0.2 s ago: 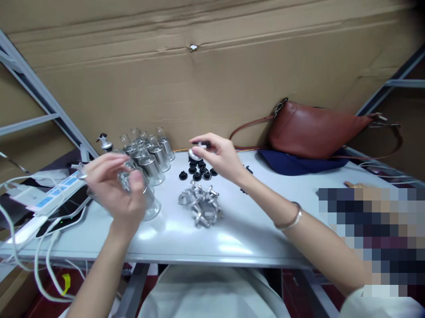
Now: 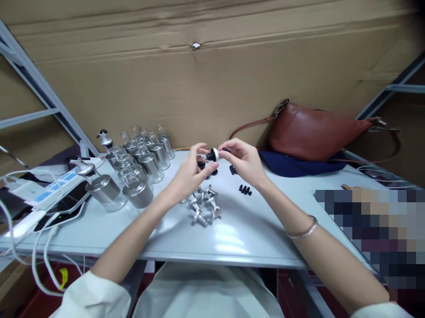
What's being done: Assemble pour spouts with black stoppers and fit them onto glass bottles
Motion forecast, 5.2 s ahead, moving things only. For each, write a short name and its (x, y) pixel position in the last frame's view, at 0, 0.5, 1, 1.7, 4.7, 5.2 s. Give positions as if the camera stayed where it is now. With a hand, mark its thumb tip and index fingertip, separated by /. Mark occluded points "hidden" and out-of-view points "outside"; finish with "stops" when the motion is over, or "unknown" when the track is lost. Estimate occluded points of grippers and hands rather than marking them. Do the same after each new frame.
silver pour spout: (214, 155) (212, 178) (214, 186) (214, 181) hidden (205, 170)
black ribbed stopper: (210, 155) (207, 181) (207, 184) (207, 188) hidden hidden
black spout lever: hidden hidden hidden (252, 160) (249, 169) (249, 171)
left hand: (216, 164)/(209, 149) (223, 185)/(217, 179) (217, 190)/(213, 191) (218, 182)/(211, 185) unknown
right hand: (219, 153)/(220, 151) (216, 175)/(211, 176) (213, 180)/(219, 182) (255, 155)/(254, 160) unknown

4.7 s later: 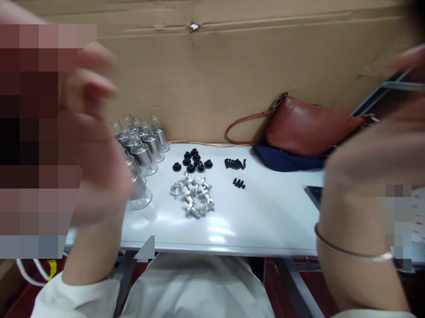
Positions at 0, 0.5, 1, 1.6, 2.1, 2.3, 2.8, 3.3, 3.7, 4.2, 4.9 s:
silver pour spout: hidden (200, 162) (203, 167) (210, 171) (214, 175) (215, 176) (219, 172) (215, 170) (216, 169) (179, 153) (191, 164)
black ribbed stopper: hidden hidden hidden hidden hidden hidden hidden hidden hidden (175, 158) (186, 169)
small black spout cap: hidden hidden hidden hidden hidden hidden hidden hidden hidden (264, 141) (241, 169)

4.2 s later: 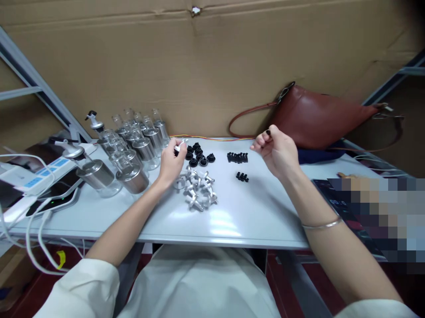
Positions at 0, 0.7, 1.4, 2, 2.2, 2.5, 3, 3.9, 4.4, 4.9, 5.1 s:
silver pour spout: (180, 147) (193, 158) (195, 159) (200, 163) (202, 164) (209, 172) (216, 163) (218, 166) (217, 168) (214, 164) (209, 166)
black ribbed stopper: (176, 152) (188, 163) (189, 164) (194, 168) (197, 168) (205, 174) (215, 170) (227, 167) (226, 167) (222, 163) (218, 165)
small black spout cap: (268, 133) (244, 163) (241, 172) (238, 175) hidden hidden hidden hidden hidden hidden hidden
left hand: (187, 144)/(185, 152) (196, 158)/(195, 159) (197, 159)/(197, 160) (202, 164)/(200, 165) (207, 168)/(203, 162) (217, 181)/(209, 167) (208, 171)/(214, 164) (213, 171)/(219, 162) (216, 171)/(209, 168) (210, 159)/(201, 173) (210, 157)/(194, 173)
right hand: (262, 125)/(265, 140) (244, 166)/(247, 165) (243, 170)/(244, 174) (234, 164)/(237, 176) (233, 155)/(234, 165) (216, 173)/(214, 171) (223, 162)/(218, 162) (220, 160)/(221, 176) (221, 161)/(224, 176) (218, 165)/(220, 172) (216, 172)/(216, 168)

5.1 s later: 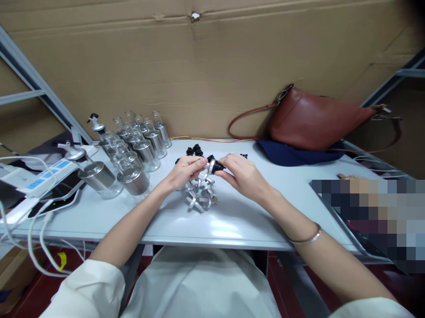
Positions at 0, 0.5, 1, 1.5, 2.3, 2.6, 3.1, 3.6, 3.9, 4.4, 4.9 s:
silver pour spout: (209, 167) (202, 155) (209, 158) (207, 155) (185, 153) (186, 155) (188, 154) (200, 172) hidden hidden hidden
black ribbed stopper: hidden (199, 156) (209, 162) (220, 156) (219, 168) (217, 168) (210, 166) (208, 162) stops
silver pour spout: hidden hidden hidden hidden hidden hidden hidden (194, 203) (194, 203) (208, 244) (206, 248)
left hand: (210, 158)/(194, 174) (200, 149)/(194, 163) (207, 162)/(203, 162) (202, 150)/(195, 167) (180, 146)/(183, 157) (182, 148)/(185, 158) (184, 151)/(186, 159) (199, 168)/(199, 169) (201, 166)/(198, 173) (219, 258)/(224, 206) (209, 226)/(208, 226)
right hand: (216, 173)/(217, 170) (207, 153)/(209, 160) (213, 149)/(226, 164) (214, 152)/(213, 161) (220, 168)/(215, 166) (220, 168)/(216, 167) (218, 167)/(210, 164) (213, 168)/(208, 171) (207, 173)/(203, 176) (209, 198)/(197, 168) (207, 204)/(196, 174)

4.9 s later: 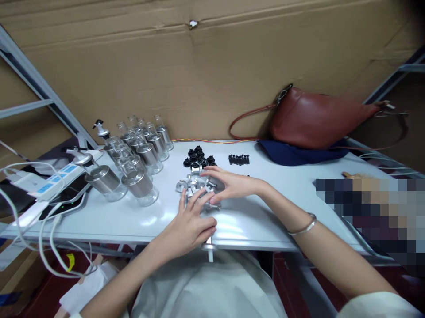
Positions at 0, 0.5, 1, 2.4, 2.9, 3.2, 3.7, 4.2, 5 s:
glass bottle with steel sleeve: (104, 180) (104, 180) (104, 180) (104, 180) (96, 185) (129, 197) (228, 231) (231, 240) (231, 256)
silver pour spout with black stopper and lever: (82, 158) (82, 158) (82, 158) (82, 158) (70, 164) (114, 175) (231, 205) (237, 213) (241, 235)
silver pour spout: (210, 248) (210, 247) (206, 238) (204, 211) (204, 209) (204, 209) hidden hidden hidden
left hand: (212, 226)/(212, 226) (211, 227)/(214, 220) (203, 217)/(206, 215) (123, 190)/(76, 169) (63, 166)/(81, 166) unknown
right hand: (210, 205)/(198, 176) (204, 236)/(200, 194) (219, 246)/(209, 246) (212, 230)/(204, 226) (216, 229)/(206, 224) (220, 227)/(210, 217) (238, 228)/(231, 190) (238, 228)/(222, 200) (263, 264)/(226, 221)

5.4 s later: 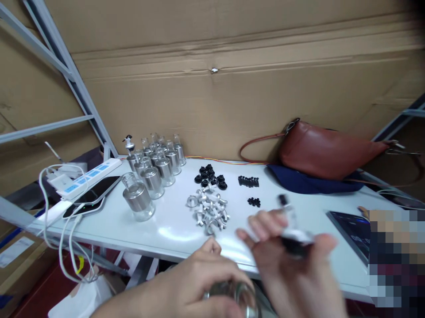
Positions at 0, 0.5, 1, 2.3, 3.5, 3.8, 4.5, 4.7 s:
glass bottle with steel sleeve: (234, 300) (134, 225) (132, 201) (138, 193) stops
silver pour spout with black stopper and lever: (294, 233) (342, 228) (325, 226) (245, 235) (240, 244) (244, 251) (250, 256) (249, 248)
left hand: (249, 310)/(259, 305) (107, 216)/(129, 203) (118, 186)/(123, 178) (255, 253)/(254, 236) (257, 273)/(245, 251) (252, 271)/(247, 256) (255, 277)/(256, 265) (254, 266)/(255, 259)
right hand: (345, 251)/(269, 232) (372, 236)/(328, 219) (359, 233)/(313, 221) (250, 237)/(244, 227) (248, 240)/(237, 218) (251, 245)/(236, 223) (271, 237)/(251, 238) (257, 222)/(248, 229)

